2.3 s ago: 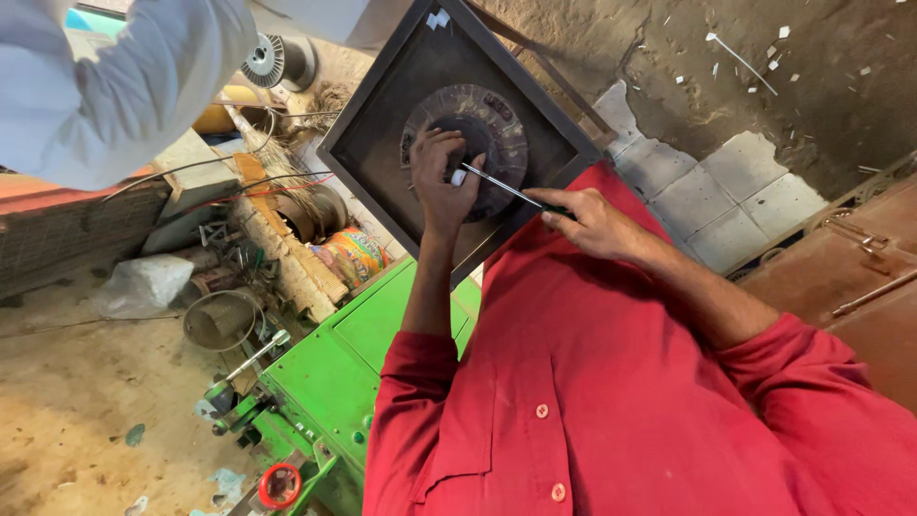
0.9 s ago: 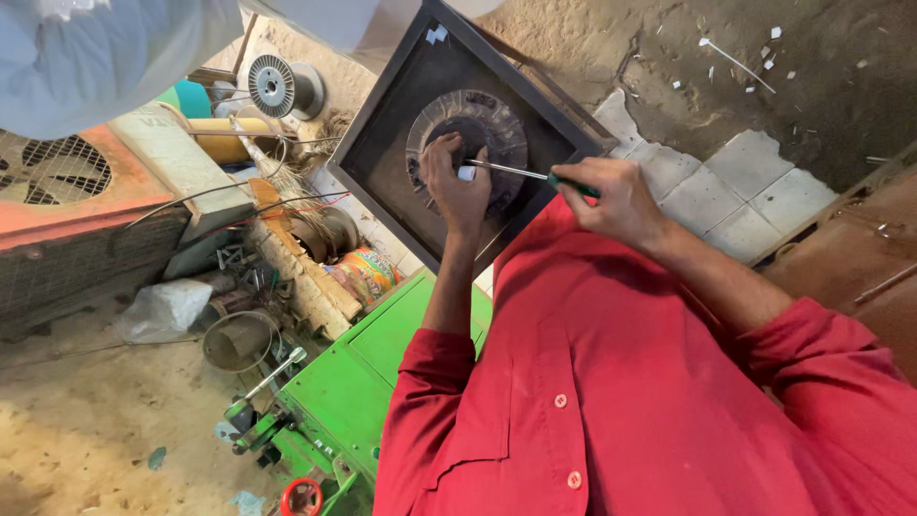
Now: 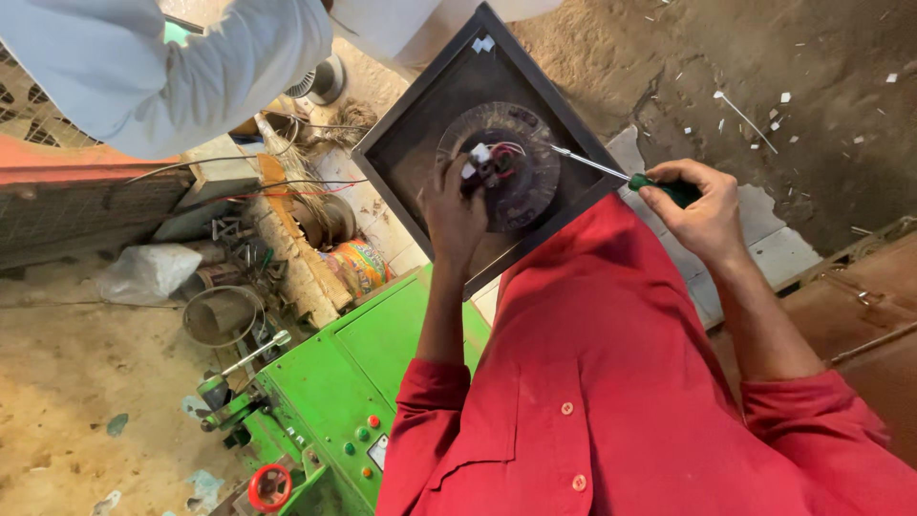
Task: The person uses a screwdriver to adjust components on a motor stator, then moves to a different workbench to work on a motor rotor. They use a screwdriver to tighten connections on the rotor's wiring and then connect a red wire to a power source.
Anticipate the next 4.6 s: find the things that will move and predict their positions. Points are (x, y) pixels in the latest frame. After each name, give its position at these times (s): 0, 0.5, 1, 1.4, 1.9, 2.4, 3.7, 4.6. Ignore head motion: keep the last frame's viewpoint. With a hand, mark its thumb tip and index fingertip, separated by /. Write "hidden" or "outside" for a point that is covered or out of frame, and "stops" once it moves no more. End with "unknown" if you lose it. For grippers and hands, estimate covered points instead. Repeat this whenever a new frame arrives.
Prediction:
large dark green-handled screwdriver: (625, 176) (608, 178) (493, 235) (451, 230) (448, 235) (446, 239) (458, 243) (458, 243)
slim green-handled screwdriver: hidden hidden hidden hidden hidden (226, 239) (580, 229) (550, 206)
white cylindrical capacitor with leads: (476, 159) (472, 144) (470, 157) (470, 157) (470, 157) (470, 157) hidden (484, 178)
left hand: (485, 189)/(463, 152) (512, 178)/(476, 158) (416, 247)/(397, 240) (305, 279)/(304, 276) (258, 250)/(260, 248) (220, 233)/(221, 231) (515, 199)/(492, 138) (525, 165)/(501, 145)
right hand: (643, 190)/(649, 176) (635, 196)/(639, 180) (522, 248)/(507, 229) (461, 255)/(447, 241) (411, 247)/(406, 225) (451, 261)/(449, 236) (608, 245)/(592, 234) (569, 220)/(556, 211)

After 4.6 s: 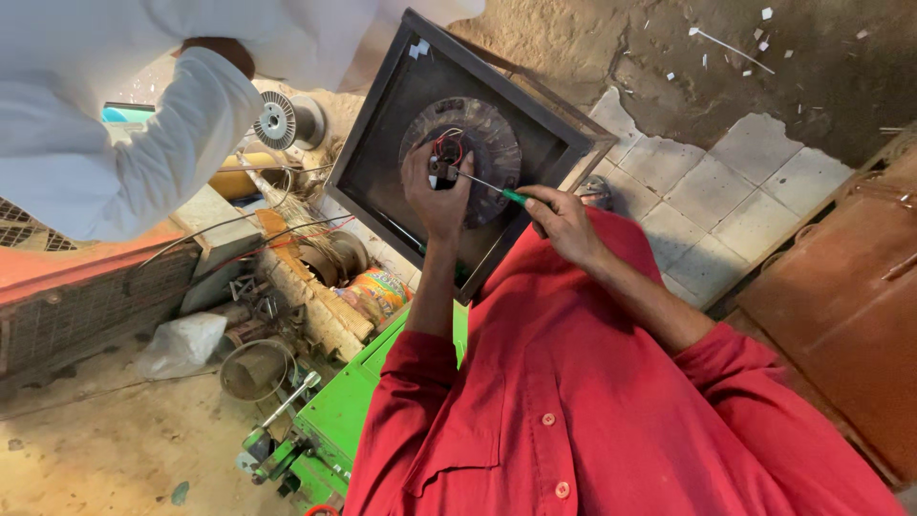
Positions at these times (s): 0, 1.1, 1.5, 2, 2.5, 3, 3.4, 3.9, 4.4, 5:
round brown fan motor with wires: (460, 161) (463, 160) (463, 161) (463, 163) (462, 161) (453, 171) (442, 191) stops
white cylindrical capacitor with leads: (433, 181) hidden hidden (436, 184) (435, 183) (427, 182) (410, 182) (411, 182) (414, 183) hidden
left hand: (467, 157)/(437, 144) (465, 157)/(438, 143) (463, 159)/(436, 143) (463, 162)/(432, 144) (462, 163)/(432, 144) (466, 165)/(432, 146) (465, 172)/(422, 155) stops
right hand: (527, 201)/(515, 195) (499, 190)/(493, 178) (508, 179)/(514, 166) (508, 177)/(519, 159) (519, 177)/(521, 163) (517, 193)/(514, 184) (517, 194)/(517, 178) (519, 192)/(520, 174) (518, 186)/(517, 174) (521, 191)/(526, 179)

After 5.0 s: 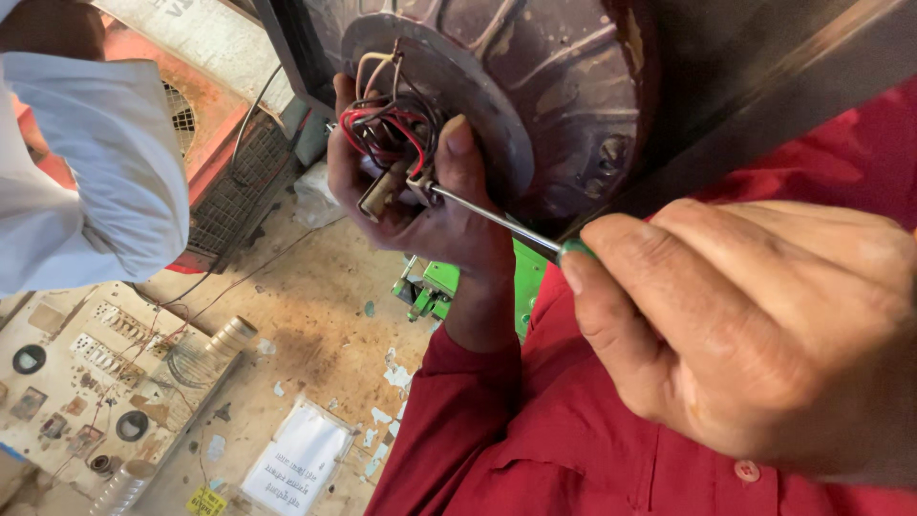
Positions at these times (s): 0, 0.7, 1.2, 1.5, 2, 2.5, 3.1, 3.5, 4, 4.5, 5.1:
slim green-handled screwdriver: (562, 251) (563, 252) (536, 243) (569, 244) (576, 236) (534, 242) (493, 246) (468, 188) (683, 95) (551, 226) (533, 228)
round brown fan motor with wires: (466, 95) (469, 95) (473, 93) (473, 93) (467, 92) (463, 86) (443, 74) (409, 60) (444, 79) (465, 77) (471, 80)
white cylindrical capacitor with leads: hidden hidden (376, 161) (378, 163) (376, 168) (374, 161) (379, 136) (379, 141) (373, 136) (368, 141) (365, 148)
left hand: (452, 132)/(353, 127) (459, 127)/(358, 128) (462, 119)/(361, 122) (468, 115)/(366, 125) (465, 112)/(353, 127) (474, 120)/(365, 124) (468, 119)/(352, 89) (484, 133)/(365, 90) (478, 134)/(355, 91) (514, 162)/(348, 99) (492, 153)/(352, 107)
right hand: (592, 278)/(612, 233) (606, 286)/(590, 225) (548, 260)/(497, 230) (589, 264)/(594, 228) (610, 229)/(591, 209) (625, 294)/(545, 248) (503, 209)/(430, 168) (491, 147)/(438, 143) (600, 168)/(531, 99) (607, 267)/(559, 221) (603, 282)/(552, 214)

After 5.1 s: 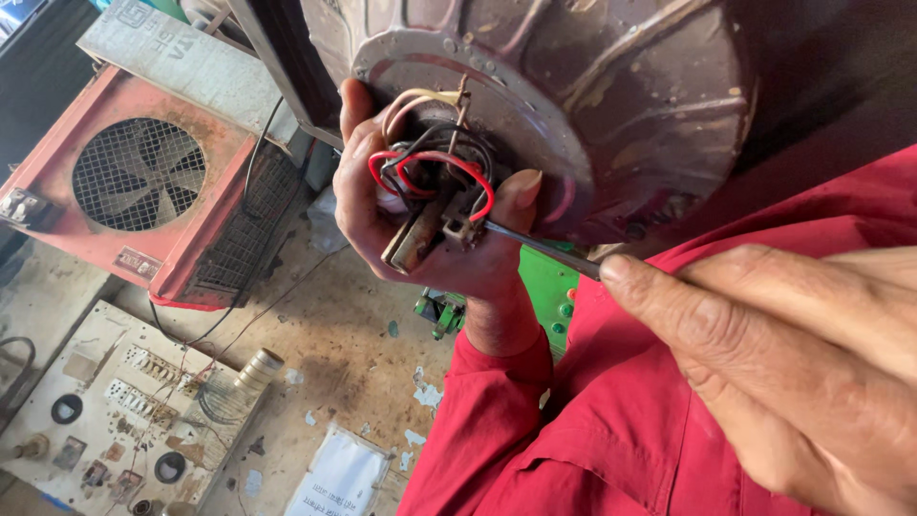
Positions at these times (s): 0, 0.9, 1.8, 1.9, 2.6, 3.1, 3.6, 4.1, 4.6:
slim green-handled screwdriver: (596, 271) (651, 301) (651, 307) (652, 307) (646, 302) (648, 336) (667, 347) (732, 290) (702, 306)
left hand: (543, 191)/(371, 151) (531, 187)/(373, 161) (532, 182)/(349, 164) (531, 180)/(348, 164) (528, 177)/(335, 167) (526, 178)/(355, 171) (539, 180)/(366, 158) (540, 164)/(378, 152) (538, 163)/(377, 153)
right hand: (686, 327)/(625, 259) (636, 324)/(607, 307) (690, 343)/(688, 316) (692, 346)/(683, 318) (670, 335)/(665, 303) (668, 373)/(663, 355) (673, 373)/(674, 342) (748, 316)/(777, 271) (739, 351)/(731, 308)

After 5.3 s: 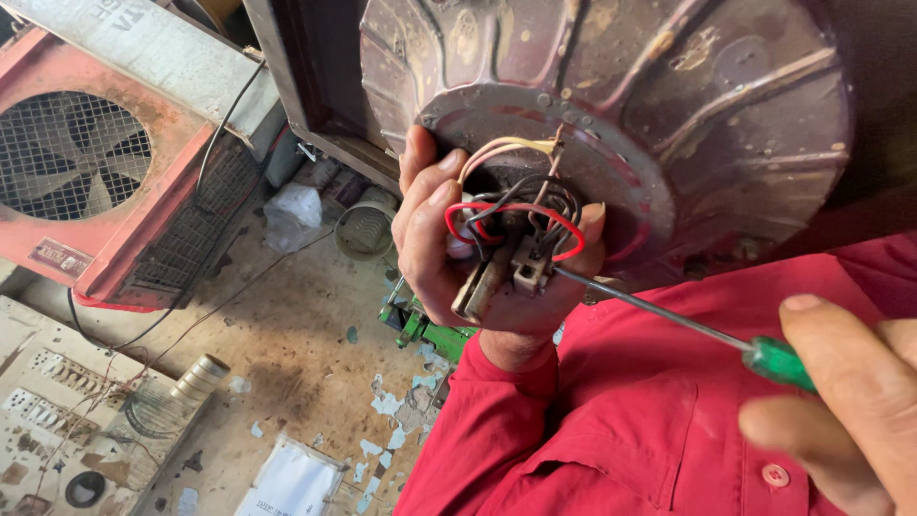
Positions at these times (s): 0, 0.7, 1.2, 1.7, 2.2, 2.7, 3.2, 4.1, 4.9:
slim green-handled screwdriver: (749, 350) (738, 338) (705, 344) (711, 324) (707, 325) (727, 318) outside (671, 306) (678, 350)
round brown fan motor with wires: (580, 143) (569, 149) (568, 149) (575, 146) (571, 146) (577, 143) (566, 130) (501, 236) (500, 255)
white cylindrical capacitor with leads: (460, 241) (454, 243) (454, 243) (455, 241) (456, 239) (457, 236) (448, 229) (441, 286) hidden
left hand: (608, 207)/(442, 192) (610, 231)/(438, 193) (615, 242)/(417, 201) (591, 277)/(416, 190) (568, 310)/(423, 189) (548, 310)/(423, 183) (552, 282)/(430, 162) (512, 298)/(415, 299) (508, 353)/(502, 321)
right hand: (739, 365)/(792, 320) (733, 367)/(771, 319) (711, 362)/(732, 321) (710, 333)/(709, 292) (736, 343)/(774, 328) (756, 318)/(774, 298) outside (661, 295)/(613, 303) (562, 296)/(550, 283)

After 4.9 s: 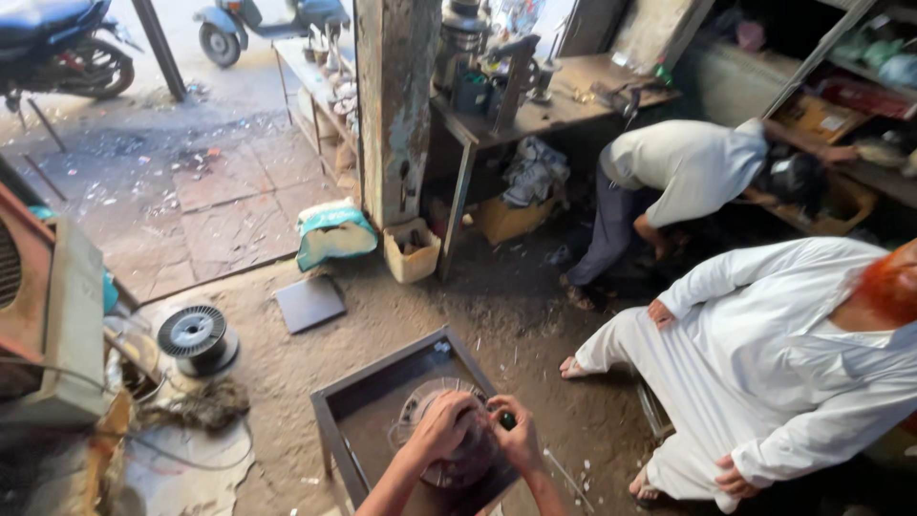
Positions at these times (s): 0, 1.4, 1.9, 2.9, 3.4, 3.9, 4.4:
slim green-handled screwdriver: (506, 419) (472, 429) (474, 426) (482, 414) hidden hidden hidden
white cylindrical capacitor with leads: hidden (438, 415) (438, 397) (362, 386) (337, 486) (330, 496) (319, 453)
left hand: (475, 423)/(475, 416) (440, 435)/(451, 396) (446, 423)/(443, 409) (358, 399)/(368, 373) (345, 496)/(346, 485) (349, 486)/(345, 504) (333, 442)/(336, 447)
right hand: (480, 425)/(485, 412) (450, 431)/(465, 406) (458, 426)/(459, 409) (474, 426)/(455, 412) (404, 456)/(403, 439) (431, 452)/(423, 442) (434, 449)/(426, 438)

